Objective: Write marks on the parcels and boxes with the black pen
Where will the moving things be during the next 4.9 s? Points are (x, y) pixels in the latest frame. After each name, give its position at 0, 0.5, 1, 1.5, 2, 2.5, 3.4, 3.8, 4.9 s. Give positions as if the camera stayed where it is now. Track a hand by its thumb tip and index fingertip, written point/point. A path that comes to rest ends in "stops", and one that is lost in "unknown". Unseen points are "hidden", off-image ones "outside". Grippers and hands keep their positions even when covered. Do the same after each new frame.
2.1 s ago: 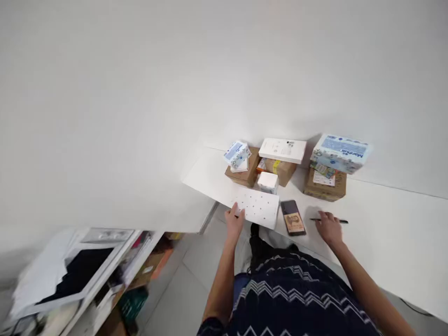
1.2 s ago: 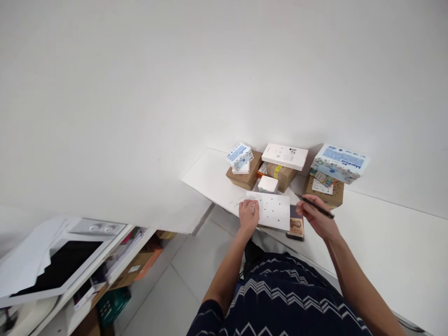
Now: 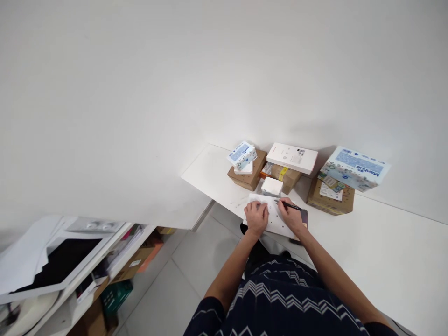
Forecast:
black pen: (288, 204) (299, 206) (335, 232) (336, 237) stops
smartphone with a picture on its case: (303, 220) (303, 220) (303, 220) (305, 227) (305, 227) (338, 246) (303, 250) (299, 250) (298, 246)
left hand: (266, 209)/(267, 205) (266, 209)/(267, 205) (265, 208)/(266, 205) (262, 206)/(264, 202) (260, 204)/(261, 199) (261, 202)/(258, 192) (269, 209)/(266, 197) stops
right hand: (280, 202)/(279, 204) (287, 200)/(285, 202) (330, 234)/(337, 240) (291, 229)/(297, 220) (294, 232)/(302, 216) (330, 237)/(319, 228) (291, 226)/(274, 228) (289, 224)/(272, 225) (291, 224)/(275, 223)

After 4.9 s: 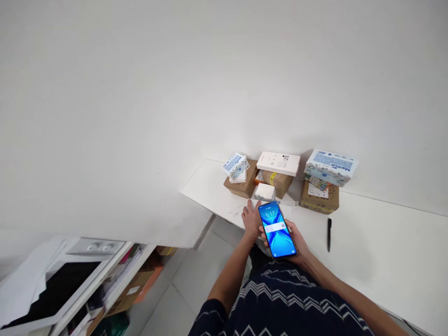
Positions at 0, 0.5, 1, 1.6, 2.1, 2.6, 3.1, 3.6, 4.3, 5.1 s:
smartphone with a picture on its case: (277, 230) (284, 230) (314, 233) (303, 232) (309, 237) stops
white dotted box: (267, 211) (267, 211) (267, 211) (267, 211) (275, 221) (410, 247) (381, 202) stops
blue and white Manhua tissue pack: (331, 168) (331, 168) (331, 168) (331, 168) (331, 168) (331, 168) (331, 168) (325, 178) (314, 198) (323, 208)
left hand: (261, 212)/(260, 201) (262, 211)/(259, 201) (259, 209)/(256, 200) (258, 209)/(255, 199) (246, 216)/(248, 217) (359, 252)/(341, 218) (344, 211)/(341, 201) unknown
right hand: (280, 220)/(265, 221) (288, 221)/(273, 220) (313, 227)/(311, 221) (296, 234)/(297, 226) (295, 229)/(293, 222) outside (419, 220)/(423, 224) (360, 173)/(358, 167) (341, 224)/(336, 206) (341, 219)/(340, 205)

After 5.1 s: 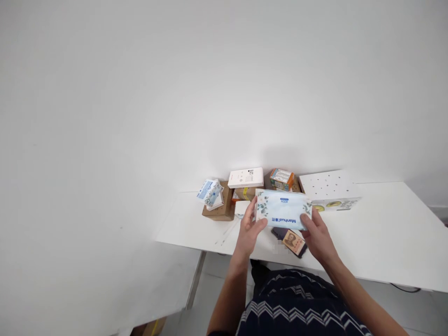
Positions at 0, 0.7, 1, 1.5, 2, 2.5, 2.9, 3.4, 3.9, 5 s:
black pen: (307, 227) (307, 227) (307, 227) (307, 227) (308, 227) (308, 225) (318, 215) (303, 226) stops
blue and white Manhua tissue pack: (283, 210) (271, 215) (265, 218) (256, 217) (251, 217) (247, 214) (259, 216) (267, 222) stops
left hand: (266, 219)/(256, 197) (276, 230)/(245, 199) (257, 213)/(241, 200) (239, 210)/(251, 205) (237, 213)/(248, 205) (233, 212)/(242, 203) (242, 213)/(251, 208) (254, 217)/(264, 213) stops
right hand: (300, 214)/(298, 202) (284, 218)/(272, 226) (283, 223)/(269, 243) (292, 216)/(288, 226) (309, 230)/(310, 230) (307, 228)/(308, 229) (302, 211)/(300, 207) (278, 217)/(277, 217) (278, 216)/(275, 215) (276, 216)/(273, 217)

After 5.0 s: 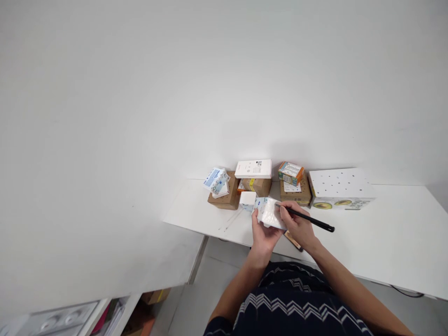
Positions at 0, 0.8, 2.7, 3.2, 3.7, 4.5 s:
black pen: (306, 217) (320, 203) (313, 223) stops
smartphone with a picture on its case: (293, 240) (293, 240) (278, 229) (278, 227) (286, 227) (293, 234)
blue and white Manhua tissue pack: (272, 213) (268, 211) hidden (264, 214) (262, 214) (256, 212)
left hand: (260, 208)/(269, 204) (252, 208)/(260, 207) unknown
right hand: (282, 208)/(278, 208) (301, 204)/(298, 210) (281, 217)/(264, 226) (280, 217)/(272, 220) (287, 217)/(271, 216) (290, 241)/(284, 228)

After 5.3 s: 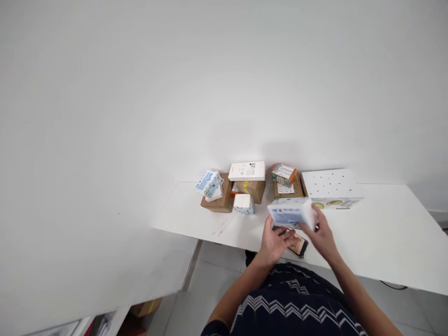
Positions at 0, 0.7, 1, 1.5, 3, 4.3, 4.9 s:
blue and white Manhua tissue pack: (291, 214) (338, 182) stops
small orange patterned box: (284, 175) (284, 175) (284, 175) (287, 184) (283, 219) (272, 217) (281, 210)
left hand: (270, 215)/(280, 218) (276, 224)/(273, 220) (276, 225)/(272, 219) (269, 220)/(264, 215) (286, 236)/(274, 214) (278, 229)/(265, 211) (283, 237)/(272, 214)

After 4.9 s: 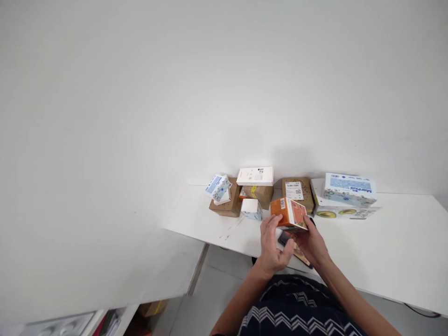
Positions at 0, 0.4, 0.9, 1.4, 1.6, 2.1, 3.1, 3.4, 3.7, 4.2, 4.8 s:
black pen: (318, 233) (318, 233) (318, 233) (318, 233) (318, 233) (318, 233) (318, 232) (317, 233) (316, 229) (344, 220) (317, 243)
small orange patterned box: (288, 215) (282, 220) (284, 226) (281, 234) (270, 224) (267, 223) (267, 220) (264, 218) (261, 217) (267, 215) (285, 228)
left hand: (291, 243)/(279, 218) (272, 223)/(261, 209) (267, 217)/(271, 213) (276, 240)/(273, 210) (265, 218)/(258, 204) (263, 217)/(259, 208) (275, 227)/(257, 212) (271, 228)/(248, 210) (267, 225)/(247, 210) (273, 224)/(255, 207) (289, 238)/(278, 215)
right hand: (303, 215)/(293, 214) (293, 217)/(284, 218) (289, 221)/(282, 221) (280, 231)/(272, 238) (284, 224)/(272, 231) (281, 228)/(280, 227) (320, 238)/(322, 238) (320, 240)/(321, 241) (318, 237)/(318, 238) (324, 216)/(325, 217) (292, 232)/(289, 233)

